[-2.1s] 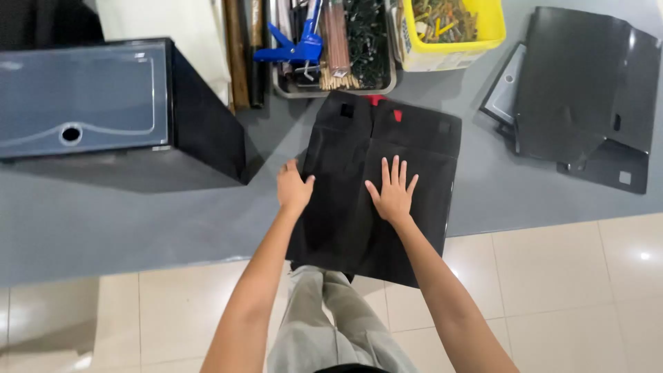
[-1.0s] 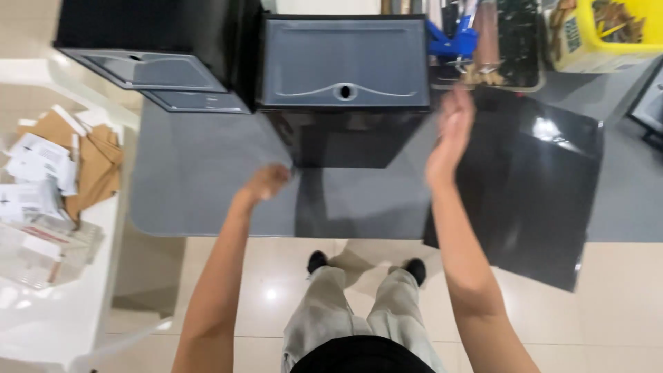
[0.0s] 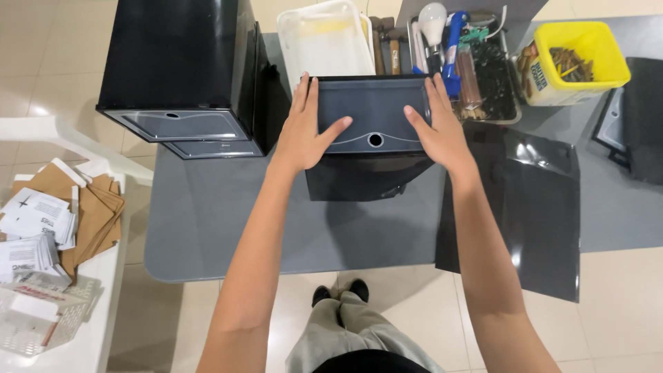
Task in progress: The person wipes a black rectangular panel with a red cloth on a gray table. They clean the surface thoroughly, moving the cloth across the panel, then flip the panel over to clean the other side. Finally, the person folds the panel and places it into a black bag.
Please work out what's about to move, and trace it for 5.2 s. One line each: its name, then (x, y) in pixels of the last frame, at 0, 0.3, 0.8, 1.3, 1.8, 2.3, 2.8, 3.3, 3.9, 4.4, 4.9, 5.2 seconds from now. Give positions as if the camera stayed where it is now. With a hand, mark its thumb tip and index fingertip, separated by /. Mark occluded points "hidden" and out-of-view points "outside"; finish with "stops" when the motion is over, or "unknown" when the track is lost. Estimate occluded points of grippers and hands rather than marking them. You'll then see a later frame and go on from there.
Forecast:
black storage box with translucent door: (371, 133) (367, 133) (344, 144) (383, 167) (381, 168) (408, 154) (421, 153) (405, 149) (378, 151) (400, 118) (245, 47) (178, 30)
left hand: (348, 119)/(308, 78) (330, 118)/(299, 80) (270, 152)/(274, 144) (295, 190)/(290, 177) (281, 179)/(283, 174) (333, 184)/(327, 156) (358, 202)/(362, 164) (375, 166)/(356, 149) (304, 170)/(310, 175) (305, 138)/(306, 121) (65, 46)/(120, 65) (41, 31)/(97, 69)
right hand: (407, 109)/(429, 79) (457, 127)/(448, 103) (438, 176)/(417, 178) (483, 165)/(478, 161) (468, 192)/(479, 183) (448, 175)/(427, 172) (445, 202)/(436, 191) (409, 188)/(434, 175) (420, 213)/(394, 206) (493, 195)/(459, 168) (340, 95)/(375, 69) (265, 54)/(263, 37)

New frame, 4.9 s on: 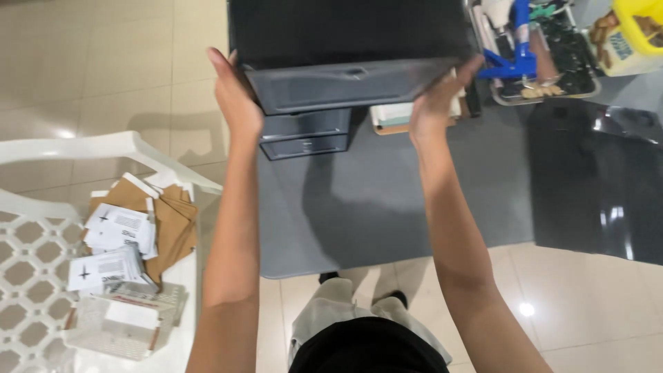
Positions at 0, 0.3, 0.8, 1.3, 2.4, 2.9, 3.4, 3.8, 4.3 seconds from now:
black storage box with translucent door: (352, 44) (268, 32) (282, 36) (276, 38) hidden hidden hidden hidden hidden
glossy black plastic panel: (603, 181) (603, 181) (603, 181) (603, 181) (603, 181) (571, 172) (537, 129) (511, 138) (549, 140)
red cloth: hidden hidden hidden hidden (590, 91) (590, 91) (590, 91) (621, 123) outside
left hand: (209, 54)/(237, 70) (160, 44)/(198, 77) (195, 85)/(221, 72) (203, 97)/(198, 75) (489, 180)/(472, 163) (516, 172)/(498, 151) (475, 147)/(467, 124) (442, 149)/(439, 125) (477, 150)/(482, 121)
right hand: (454, 83)/(480, 56) (371, 49)/(354, 34) (361, 81)/(358, 67) (370, 81)/(348, 65) (538, 205)/(559, 190) (545, 196)/(557, 193) (630, 154)/(638, 149) (574, 142)/(589, 125) outside

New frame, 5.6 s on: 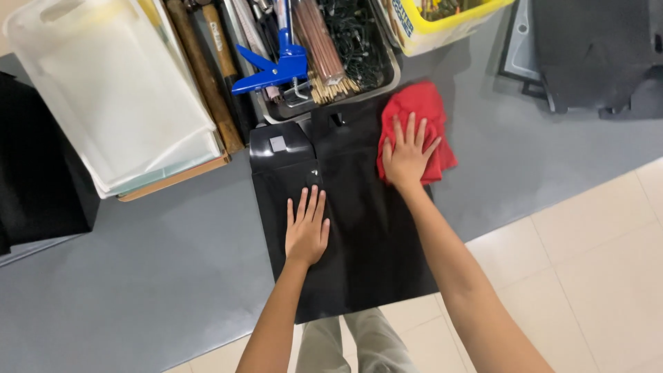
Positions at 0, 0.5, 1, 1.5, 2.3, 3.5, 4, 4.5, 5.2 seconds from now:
glossy black plastic panel: (342, 212) (349, 212) (349, 232) stops
red cloth: (416, 133) (357, 160) (364, 163) (332, 169) (338, 151) (380, 127) (337, 184) (350, 153) (351, 150)
left hand: (328, 219)/(321, 192) (328, 222)/(320, 193) (310, 210)/(292, 175) (311, 215)/(297, 176) (312, 214)/(293, 173) (311, 214)/(291, 172) (315, 222)/(292, 174) stops
right hand: (386, 142)/(397, 116) (334, 178)/(333, 149) (339, 176)/(342, 149) (318, 188)/(317, 157) (316, 162)/(328, 137) (368, 142)/(370, 114) (318, 204)/(319, 183) (337, 153)/(335, 133) (341, 152)/(339, 133)

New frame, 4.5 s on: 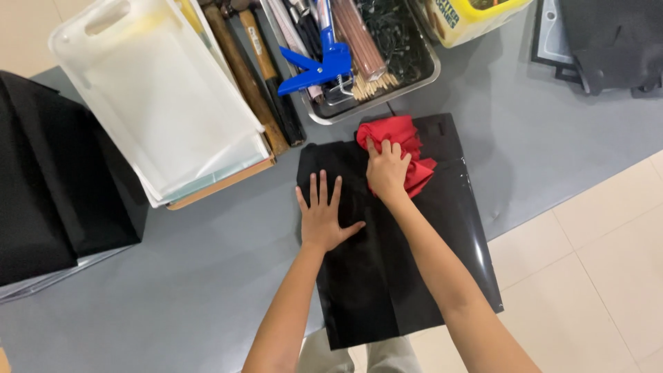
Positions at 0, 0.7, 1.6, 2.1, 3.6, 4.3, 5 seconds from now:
glossy black plastic panel: (397, 230) (398, 230) (401, 225) (400, 228) (398, 226) (398, 231) (388, 196)
red cloth: (396, 153) (398, 150) (399, 138) (408, 198) (388, 191) (432, 214) (417, 158)
left hand: (363, 226)/(338, 177) (365, 225)/(336, 176) (366, 222)/(336, 173) (365, 222)/(338, 174) (365, 222)/(349, 181) (364, 218)/(351, 179) (356, 209)/(350, 181)
right hand: (374, 153)/(371, 134) (377, 152)/(374, 133) (376, 145)/(374, 121) (374, 217)/(377, 194) (364, 211)/(362, 189) (399, 228)/(403, 205) (386, 176)/(386, 154)

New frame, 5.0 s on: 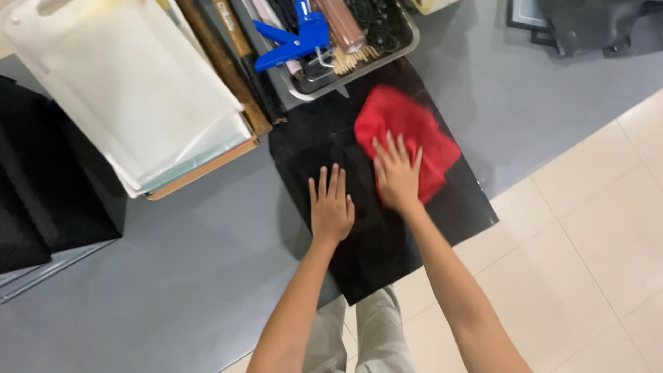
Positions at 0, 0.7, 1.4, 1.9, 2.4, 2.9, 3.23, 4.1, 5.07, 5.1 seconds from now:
glossy black plastic panel: (379, 181) (380, 178) (382, 180) (379, 177) (377, 179) (375, 171) (379, 164) (378, 165) stops
red cloth: (406, 142) (394, 135) (390, 141) (447, 115) (409, 194) (464, 149) (431, 188) (435, 97) (480, 155) (477, 163)
left hand: (348, 197)/(341, 169) (348, 194)/(342, 167) (357, 197)/(342, 168) (367, 203)/(339, 166) (370, 208)/(354, 172) (369, 203)/(353, 179) (385, 209)/(354, 178) (387, 211)/(352, 176) (390, 211)/(359, 179) (390, 212)/(358, 179)
right hand: (376, 162)/(375, 140) (362, 155)/(361, 133) (362, 162)/(359, 138) (411, 121)/(417, 102) (377, 225)/(373, 202) (423, 165)/(428, 143) (409, 222)/(405, 200) (398, 121)/(400, 96) (437, 173)/(446, 149) (434, 182)/(443, 158)

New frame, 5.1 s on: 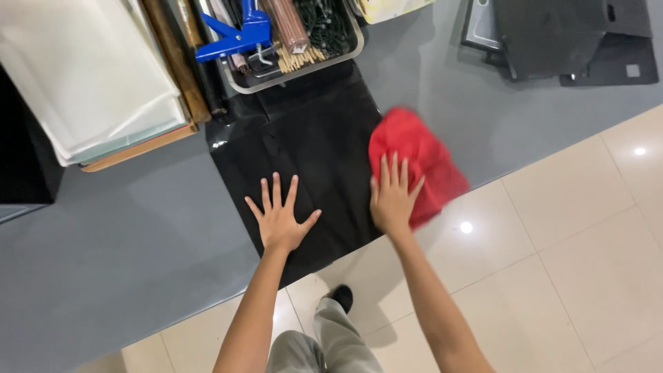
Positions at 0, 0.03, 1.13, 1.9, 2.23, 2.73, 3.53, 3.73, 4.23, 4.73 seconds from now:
red cloth: (415, 166) (412, 173) (363, 168) (359, 157) (324, 187) (314, 137) (317, 144) (323, 126) (339, 104) (322, 130)
left hand: (320, 212)/(294, 176) (321, 212)/(294, 176) (302, 202)/(294, 175) (282, 171)/(264, 136) (277, 178)/(265, 137) (278, 175)/(263, 138) (281, 176)/(265, 139) (282, 170)/(264, 132) (277, 168)/(272, 133) (278, 172)/(264, 134)
right hand: (373, 179)/(384, 157) (369, 188)/(380, 165) (328, 195)/(324, 172) (326, 179)/(324, 157) (292, 216)/(290, 191) (283, 157)/(281, 136) (283, 162)/(282, 142) (290, 141)/(290, 121) (303, 114)/(305, 92) (289, 149)/(285, 128)

